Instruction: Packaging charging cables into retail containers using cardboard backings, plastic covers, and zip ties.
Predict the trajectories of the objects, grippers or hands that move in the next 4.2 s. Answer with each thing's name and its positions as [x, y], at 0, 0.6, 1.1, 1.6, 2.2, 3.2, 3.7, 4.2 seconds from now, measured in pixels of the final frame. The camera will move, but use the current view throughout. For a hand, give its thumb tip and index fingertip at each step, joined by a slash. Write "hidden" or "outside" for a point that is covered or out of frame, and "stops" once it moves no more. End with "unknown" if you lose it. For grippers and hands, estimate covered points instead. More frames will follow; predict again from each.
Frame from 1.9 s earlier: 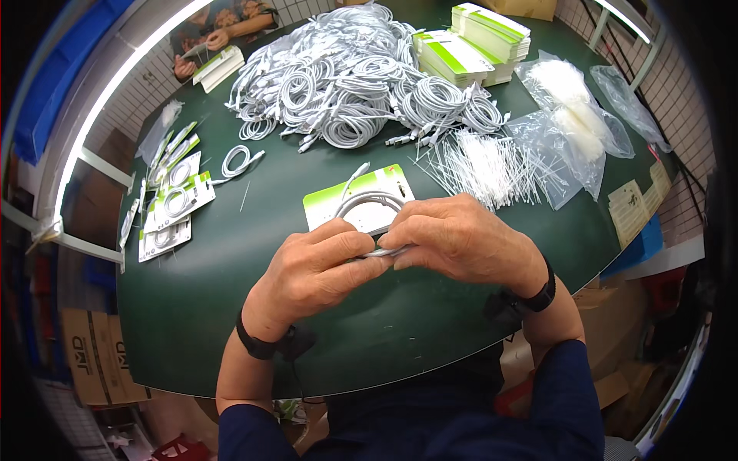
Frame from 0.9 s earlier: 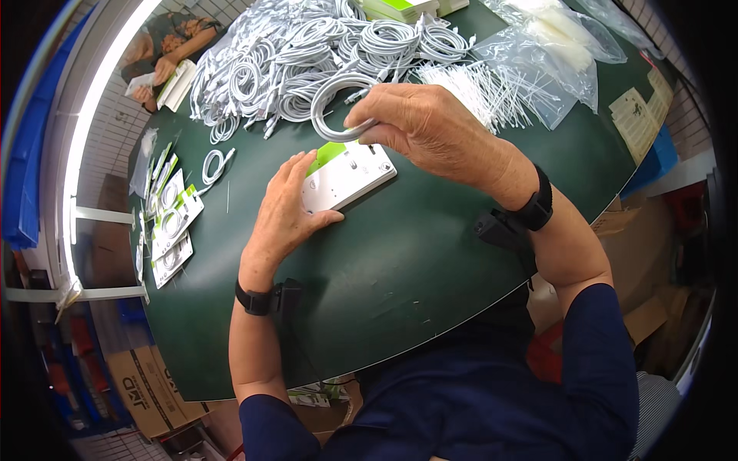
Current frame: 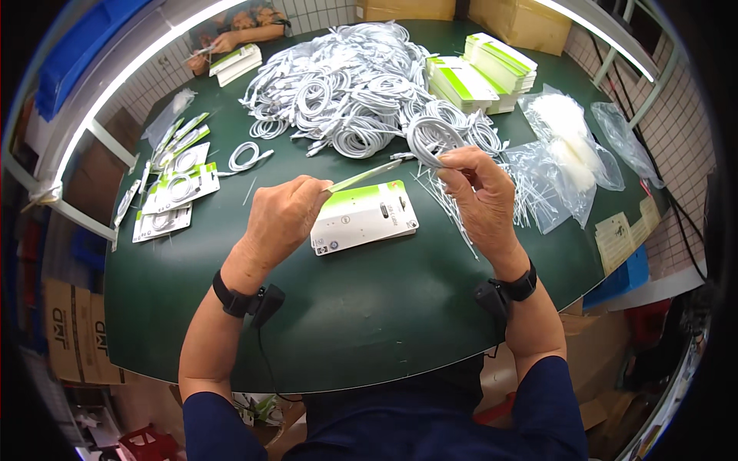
coiled white charging cable: [435, 141] [365, 229] [362, 218] [346, 252] [444, 145] [379, 203] [365, 214] [359, 213]
green and white backing card: [361, 176] [368, 272] [343, 273] [335, 285] [359, 206] [372, 214] [362, 224] [355, 227]
left hand: [325, 193]/[324, 186] [355, 281]/[352, 278] [342, 302]/[330, 283] [325, 286]/[342, 280] [351, 223]/[358, 218] [371, 236]/[381, 218] [360, 225]/[361, 218] [350, 215]/[352, 211]
right hand: [440, 173]/[441, 162] [378, 259]/[374, 254] [371, 250]/[369, 244] [371, 284]/[356, 282] [453, 184]/[459, 174] [393, 238]/[386, 225] [374, 255]/[367, 238] [372, 255]/[362, 235]

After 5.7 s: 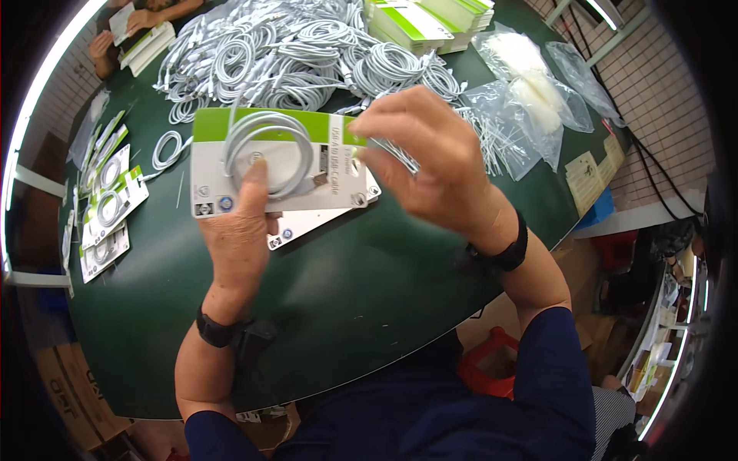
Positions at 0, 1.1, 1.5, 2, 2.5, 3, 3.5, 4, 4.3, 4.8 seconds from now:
coiled white charging cable: [268, 154] [255, 188] [334, 275] [432, 312] [445, 311] [450, 329] [472, 339] stops
green and white backing card: [280, 161] [273, 181] [336, 244] [384, 280] [386, 283] [388, 293] [399, 309] stops
white zip tie: hidden hidden [400, 126] [398, 142] [377, 148] [388, 146] [414, 243] [404, 248] [390, 273] [392, 264]
left hand: [263, 166]/[258, 154] [251, 193]/[237, 175] [308, 257]/[304, 239] [353, 288]/[372, 265] [356, 292]/[374, 270] [353, 301]/[375, 276] [365, 310]/[389, 289] [364, 310]/[386, 289] [367, 307]/[386, 286] [376, 300]/[391, 289]
right hand: [368, 156]/[361, 135] [403, 123]/[407, 120] [405, 123]/[400, 120] [392, 153]/[382, 141] [385, 164]/[379, 156] [391, 166]/[386, 158] [401, 262]/[391, 238] [391, 263]/[385, 244] [393, 276]/[380, 268] [394, 271]/[380, 266]

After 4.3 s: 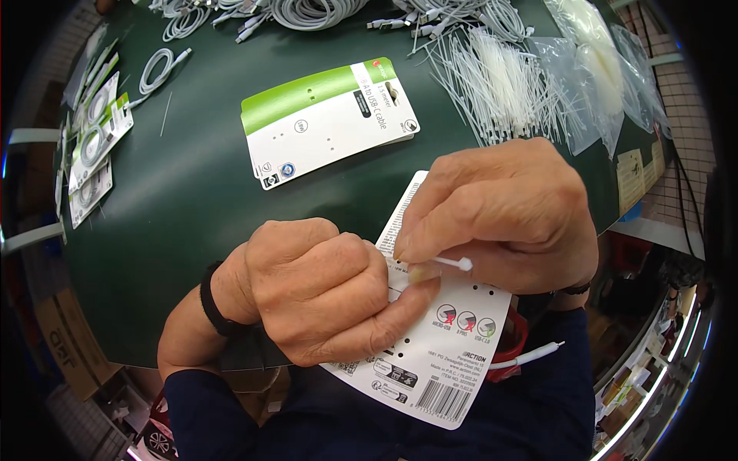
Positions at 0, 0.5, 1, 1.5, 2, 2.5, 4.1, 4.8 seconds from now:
coiled white charging cable: [513, 362] [512, 355] [295, 24] outside [349, 28] [361, 33] [349, 26] [334, 26]
green and white backing card: [428, 302] [428, 297] [316, 22] outside [349, 26] [359, 37] [341, 19] [339, 16]
white zip tie: [429, 258] [433, 244] hidden hidden hidden [360, 119] [357, 147] [333, 167]
left hand: [384, 287]/[418, 272] [398, 279]/[424, 275] [296, 56]/[286, 39] outside [339, 45]/[331, 43] [345, 46]/[336, 41] [319, 42]/[299, 10] [314, 46]/[304, 16]
right hand: [431, 259]/[418, 252] [433, 252]/[416, 245] [501, 85]/[520, 58] [372, 126]/[330, 98] [372, 109]/[351, 95] [374, 97]/[363, 88] [355, 145]/[360, 137] [345, 212]/[349, 204]

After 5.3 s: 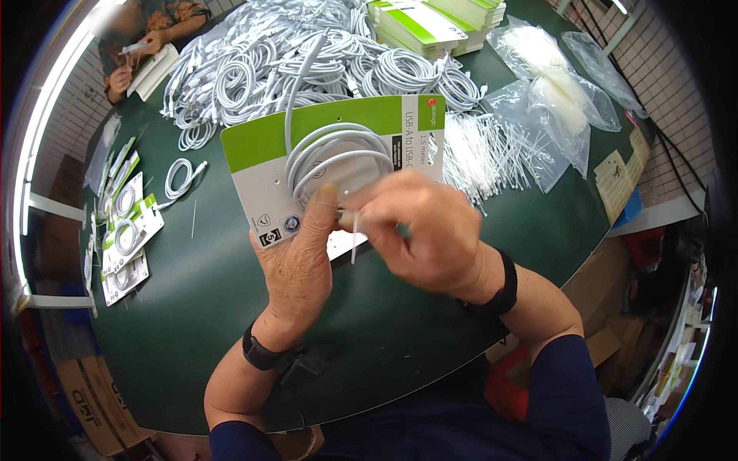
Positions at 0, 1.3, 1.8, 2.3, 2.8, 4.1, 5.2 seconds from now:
coiled white charging cable: [339, 167] [341, 166] [345, 166] [348, 168] [360, 173] [379, 202] [377, 264]
green and white backing card: [337, 165] [339, 161] [341, 162] [342, 167] [354, 173] [385, 195] [366, 239]
white zip tie: [354, 235] [362, 239] [368, 245] [365, 244] hidden [375, 252] [375, 205]
left hand: [321, 188]/[309, 161] [326, 191]/[319, 162] [328, 192]/[318, 158] [337, 201]/[327, 172] [343, 203]/[338, 177] [361, 221]/[343, 172] [359, 216]/[354, 227]
right hand: [356, 228]/[359, 218] [386, 248]/[371, 252] [380, 236]/[368, 237] [375, 222]/[364, 223] [380, 223]/[365, 223] [435, 201]/[401, 184] [384, 200]/[394, 203]

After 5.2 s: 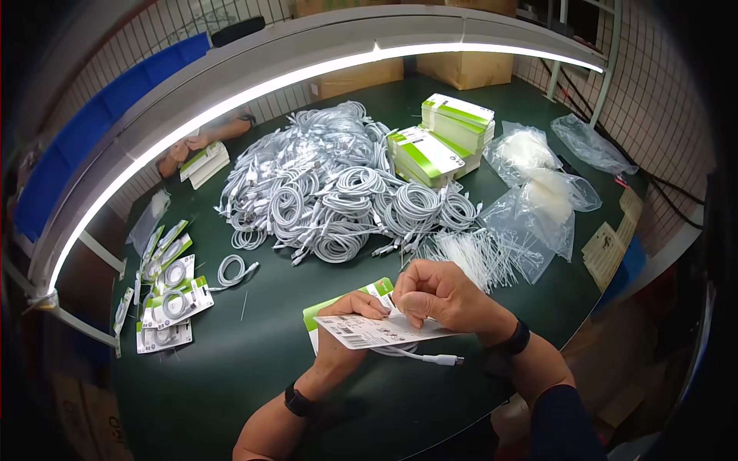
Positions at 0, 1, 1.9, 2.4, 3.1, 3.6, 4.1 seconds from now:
coiled white charging cable: [394, 348] [372, 277] [375, 349] [382, 344] stops
green and white backing card: [386, 331] [381, 275] [386, 343] [382, 336] stops
left hand: [382, 314]/[378, 322] [361, 298]/[350, 271] [370, 340]/[366, 313] [378, 345]/[377, 324] [371, 353]/[377, 348] [369, 356]/[370, 350] [374, 351]/[372, 344]
right hand: [399, 303]/[406, 305] [421, 266]/[414, 244] [397, 321]/[387, 302] [398, 337]/[384, 325] [400, 346]/[397, 333] stops

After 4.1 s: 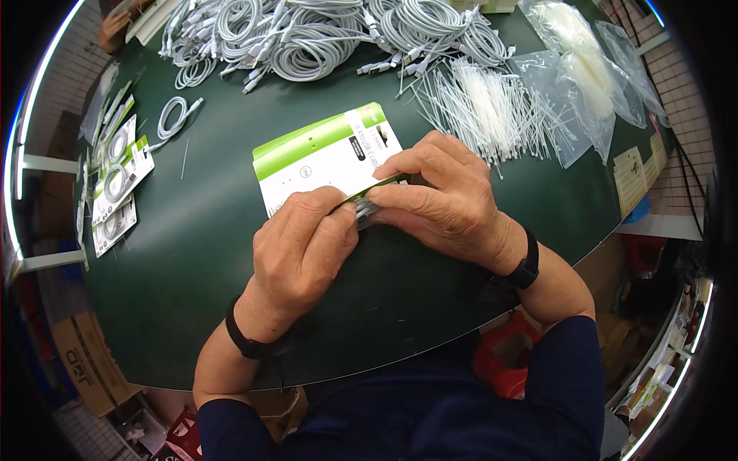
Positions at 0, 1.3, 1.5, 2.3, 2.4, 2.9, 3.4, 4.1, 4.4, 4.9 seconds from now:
coiled white charging cable: [364, 211] [413, 236] [411, 236] [403, 239] stops
green and white backing card: [362, 194] [417, 224] [412, 225] [406, 225] [407, 226] stops
white zip tie: hidden [388, 200] [383, 200] [396, 201] [394, 202] [393, 203] [398, 202] [399, 215] stops
white zip tie: hidden [417, 107] [420, 104] [440, 94] [442, 95] [445, 94] [456, 70] [410, 149] [403, 164] [397, 173]
left hand: [348, 217]/[344, 207] [376, 241]/[379, 237] [370, 245]/[373, 238] [369, 239]/[376, 236] [369, 239]/[376, 237] [370, 240]/[377, 238] [371, 240]/[378, 239] [369, 247]/[376, 239] [370, 246]/[377, 239] unknown
right hand: [385, 210]/[382, 194] [432, 122]/[433, 112] [434, 116]/[434, 107] [449, 87]/[452, 94] [451, 88]/[453, 94] [451, 88]/[448, 96] [466, 75]/[457, 59] [405, 130]/[411, 133] [396, 146]/[401, 150] [388, 155]/[396, 162]

